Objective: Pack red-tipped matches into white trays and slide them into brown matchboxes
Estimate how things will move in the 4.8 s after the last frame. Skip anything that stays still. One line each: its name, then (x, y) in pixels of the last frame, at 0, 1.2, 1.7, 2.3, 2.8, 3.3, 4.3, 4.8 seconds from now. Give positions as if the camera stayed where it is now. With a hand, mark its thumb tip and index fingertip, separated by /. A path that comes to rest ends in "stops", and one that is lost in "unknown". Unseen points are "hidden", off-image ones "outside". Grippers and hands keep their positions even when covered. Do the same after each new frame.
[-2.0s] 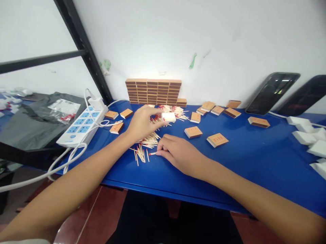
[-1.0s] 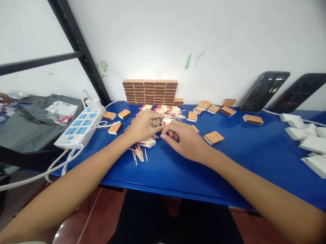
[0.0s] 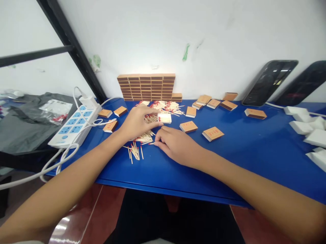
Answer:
white match tray: (165, 118) (168, 124) (164, 117) (165, 116) stops
red-tipped match: (152, 144) (167, 120) hidden hidden hidden hidden hidden hidden
red-tipped match: hidden hidden hidden (146, 144) (145, 144) (157, 132) (170, 113) (167, 116)
left hand: (164, 124)/(162, 114) (168, 130)/(167, 119) (161, 120)/(162, 113) (164, 122)/(162, 113) (164, 122)/(162, 113) (162, 120)/(161, 113) (166, 125)/(164, 114) (167, 124)/(164, 114)
right hand: (158, 143)/(159, 146) (172, 122)/(171, 124) (156, 137)/(155, 137) (151, 144)/(151, 143) (151, 142)/(152, 145) (162, 131)/(163, 135) (176, 116)/(176, 119) (170, 118)/(171, 121)

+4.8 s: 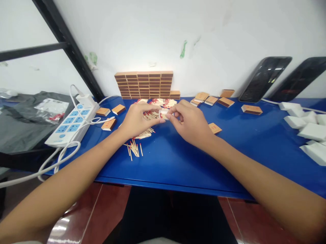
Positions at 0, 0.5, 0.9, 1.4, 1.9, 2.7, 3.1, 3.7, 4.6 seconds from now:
small bunch of red-tipped matches: (135, 148) (137, 146) (151, 143) (161, 141) (159, 143) (162, 132) (164, 126) (166, 117) hidden
right hand: (169, 116)/(169, 119) (137, 151)/(142, 149) (158, 142)/(160, 144) (166, 138)/(168, 142) (163, 143)/(165, 145) (167, 130)/(168, 134) (169, 125)/(167, 127) (169, 117)/(169, 121) (161, 134)/(161, 135)

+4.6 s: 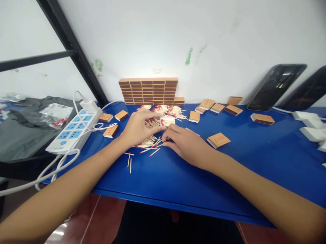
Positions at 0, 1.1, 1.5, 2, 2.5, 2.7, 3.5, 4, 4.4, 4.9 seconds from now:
white match tray: (168, 121) (164, 118) (167, 123) (170, 124) (169, 121) (170, 121) (173, 129) (173, 130) (169, 120) (168, 120)
red-tipped match: hidden (162, 144) (176, 120) (172, 122) hidden hidden hidden hidden hidden hidden
red-tipped match: hidden (145, 151) (145, 151) (145, 151) (145, 151) (150, 152) (174, 125) (173, 127) hidden hidden
left hand: (165, 128)/(164, 118) (163, 123)/(159, 114) (165, 129)/(163, 117) (169, 133)/(168, 118) (168, 127)/(166, 116) (169, 128)/(166, 116) (172, 138)/(171, 123) (172, 137)/(170, 125) (168, 127)/(166, 118) (167, 126)/(165, 116)
right hand: (165, 142)/(165, 143) (167, 143)/(170, 145) (179, 120)/(181, 123) (177, 125)/(175, 126) (156, 151)/(154, 149) (157, 147)/(158, 153) (177, 124)/(176, 128) (176, 126)/(178, 128) (165, 139)/(166, 140) (157, 151)/(160, 155)

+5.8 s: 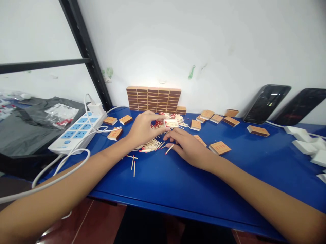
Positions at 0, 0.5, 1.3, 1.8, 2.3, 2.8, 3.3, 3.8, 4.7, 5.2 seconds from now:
white match tray: (172, 123) (170, 124) (169, 121) (169, 123) (169, 123) (169, 123) (177, 132) (172, 128) (168, 122) (168, 121)
red-tipped match: (169, 140) (176, 129) hidden hidden hidden hidden hidden hidden hidden hidden
red-tipped match: (170, 148) (172, 155) (172, 155) (166, 150) (161, 151) (165, 151) (176, 129) (172, 129) hidden hidden
small bunch of red-tipped matches: hidden (132, 161) (132, 161) (132, 161) (132, 161) (132, 161) (132, 161) (132, 161) (148, 156) (162, 144)
left hand: (169, 129)/(167, 119) (169, 131)/(167, 120) (168, 128)/(165, 119) (168, 128)/(165, 119) (168, 128)/(165, 119) (167, 130)/(166, 120) (173, 141)/(173, 128) (173, 135)/(171, 125) (168, 130)/(165, 120) (167, 128)/(164, 120)
right hand: (169, 144)/(166, 143) (182, 128)/(183, 131) (171, 150)/(172, 149) (164, 149)/(164, 148) (162, 150)/(160, 147) (170, 148)/(172, 151) (179, 130)/(179, 132) (177, 130)/(177, 132) (153, 155)/(155, 159) (168, 143)/(168, 147)

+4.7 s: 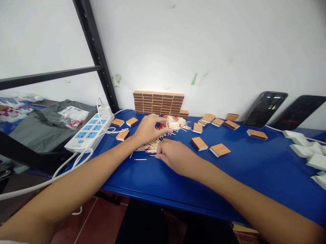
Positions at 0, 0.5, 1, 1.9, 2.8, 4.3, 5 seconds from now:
white match tray: (173, 125) (173, 124) (173, 125) (177, 132) (175, 130) (173, 128) (173, 127)
small bunch of red-tipped matches: (154, 156) (167, 144) (170, 145) (176, 128) hidden hidden hidden
red-tipped match: (140, 159) (140, 159) (140, 159) (140, 159) (141, 164) (176, 125) hidden
left hand: (172, 132)/(170, 122) (172, 130)/(169, 122) (172, 131)/(168, 123) (176, 139)/(174, 129) (174, 136)/(171, 128) (173, 133)/(170, 125) (166, 130)/(169, 124)
right hand: (159, 155)/(160, 158) (173, 143)/(173, 148) (178, 144)/(176, 148) (179, 128)/(179, 130) (145, 163)/(146, 164) (178, 123)/(178, 124) (158, 150)/(158, 151)

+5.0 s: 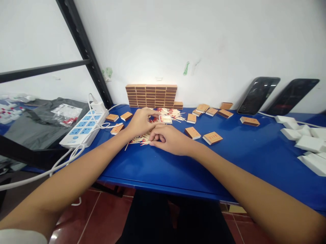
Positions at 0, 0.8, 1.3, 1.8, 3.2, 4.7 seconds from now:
small bunch of red-tipped matches: (146, 143) (161, 123) (167, 117) (167, 117) (168, 118) hidden
left hand: (159, 122)/(162, 117) (163, 124)/(163, 117) (166, 126)/(165, 118) (165, 124)/(163, 117) (165, 127)/(164, 118) (160, 123)/(162, 116)
right hand: (152, 142)/(151, 143) (164, 123)/(166, 127) (170, 118)/(172, 120) (171, 118)/(170, 119) (172, 118)/(173, 120) (161, 133)/(164, 136)

